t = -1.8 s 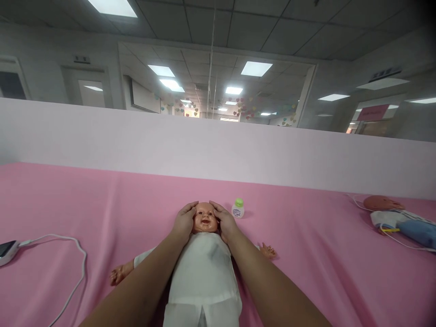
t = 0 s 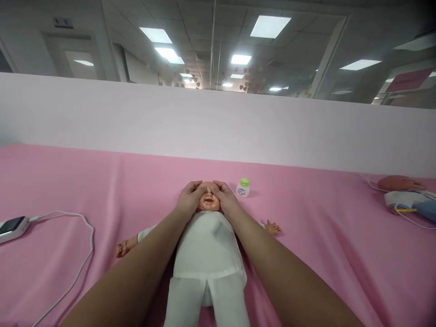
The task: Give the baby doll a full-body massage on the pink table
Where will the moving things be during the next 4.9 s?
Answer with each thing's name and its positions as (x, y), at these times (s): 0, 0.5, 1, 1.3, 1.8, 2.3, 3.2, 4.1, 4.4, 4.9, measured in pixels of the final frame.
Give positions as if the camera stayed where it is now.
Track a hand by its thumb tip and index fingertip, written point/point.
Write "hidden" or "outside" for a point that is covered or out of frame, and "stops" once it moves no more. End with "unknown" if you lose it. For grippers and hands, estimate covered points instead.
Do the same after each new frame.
baby doll in white outfit: (208, 247) (208, 246) (208, 247) (208, 247) (208, 247) (209, 241) (211, 236) stops
right hand: (212, 188)/(213, 182) (216, 192)/(215, 181) (210, 190)/(213, 183) (215, 186)/(213, 182) (210, 203)/(216, 180) (210, 198)/(220, 180) (217, 192)/(217, 179) (212, 195)/(218, 178) (219, 190)/(217, 179) (211, 196)/(217, 179)

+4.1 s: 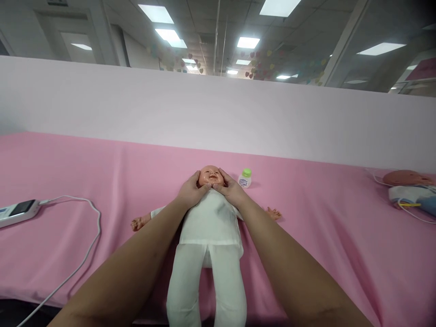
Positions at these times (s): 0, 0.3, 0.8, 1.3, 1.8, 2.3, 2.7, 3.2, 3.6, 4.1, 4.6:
right hand: (213, 184)/(219, 168) (220, 179)/(218, 169) (211, 184)/(218, 169) (215, 182)/(217, 170) (216, 179)/(217, 170) (212, 185)/(217, 169) (219, 179)/(216, 170) (211, 186)/(216, 171) (217, 182)/(216, 169) (215, 179)/(216, 169) (214, 182)/(217, 168)

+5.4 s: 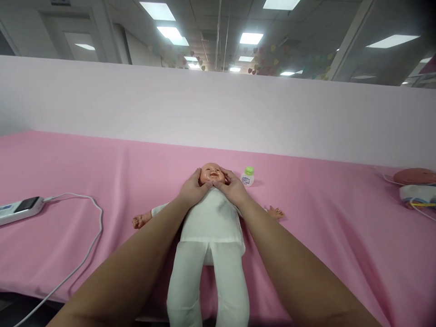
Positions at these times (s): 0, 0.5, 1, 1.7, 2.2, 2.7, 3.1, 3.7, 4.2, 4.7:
right hand: (213, 182)/(219, 168) (219, 178)/(218, 167) (219, 175)/(218, 168) (224, 177)/(224, 172) (245, 185)/(248, 166) (242, 183)/(247, 165) (242, 180)/(241, 161) (189, 217)/(197, 181) (180, 229)/(192, 181) (178, 243)/(187, 188)

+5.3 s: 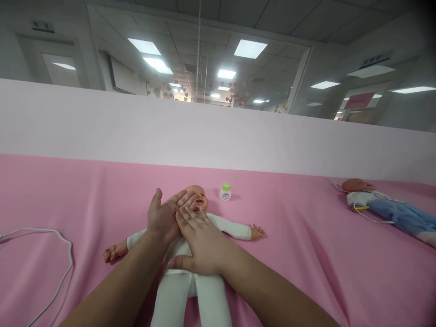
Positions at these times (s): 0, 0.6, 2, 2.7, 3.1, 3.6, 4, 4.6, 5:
baby doll in white outfit: (194, 248) (194, 248) (193, 231) (195, 229) (194, 227) (193, 229) (192, 230) (194, 232) (197, 231)
left hand: (160, 188)/(188, 189) (176, 190)/(199, 194) (186, 210)/(192, 203) (189, 219)/(194, 217) (191, 320)/(211, 253) (195, 229)/(196, 210) (182, 215)/(183, 205) (183, 216)/(184, 205) (179, 215)/(182, 207)
right hand: (164, 264)/(176, 211) (172, 246)/(181, 205) (192, 252)/(177, 243) (211, 212)/(208, 213) (209, 212)/(206, 212) (208, 214)/(206, 212) (203, 221)/(199, 209) (187, 228)/(185, 213) (204, 214)/(203, 208)

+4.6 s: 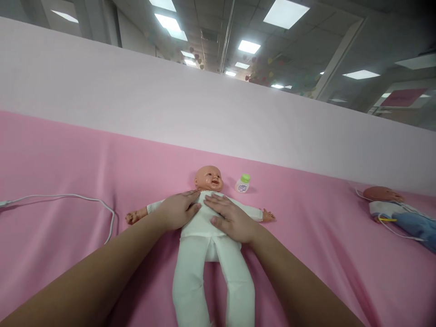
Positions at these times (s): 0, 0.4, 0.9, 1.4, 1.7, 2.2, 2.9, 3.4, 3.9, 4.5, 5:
left hand: (200, 205)/(200, 192) (196, 203)/(197, 193) (240, 298)/(253, 250) (209, 209)/(208, 195) (200, 202)/(200, 194) (198, 202)/(199, 195) (193, 202)/(191, 194) (235, 272)/(252, 261) (208, 205)/(207, 193) (196, 198)/(196, 194) (198, 200)/(198, 197)
right hand: (208, 220)/(203, 201) (225, 205)/(221, 197) (224, 205)/(220, 199) (223, 210)/(219, 198) (226, 213)/(225, 199) (200, 265)/(188, 234) (227, 208)/(229, 205) (226, 208)/(228, 208) (226, 210)/(228, 211) (215, 243)/(198, 233) (213, 215)/(210, 198)

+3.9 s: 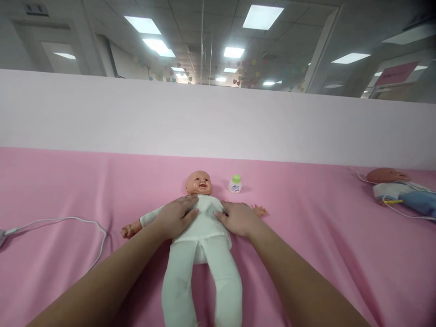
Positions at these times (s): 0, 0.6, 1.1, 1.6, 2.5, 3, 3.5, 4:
left hand: (198, 210)/(198, 199) (187, 205)/(189, 201) stops
right hand: (215, 212)/(220, 213) (194, 245)/(181, 238) (201, 219)/(200, 203) (222, 207)/(226, 205) (245, 210)/(254, 208) (252, 195)/(254, 194) (249, 196)/(248, 198) (249, 197)/(249, 198)

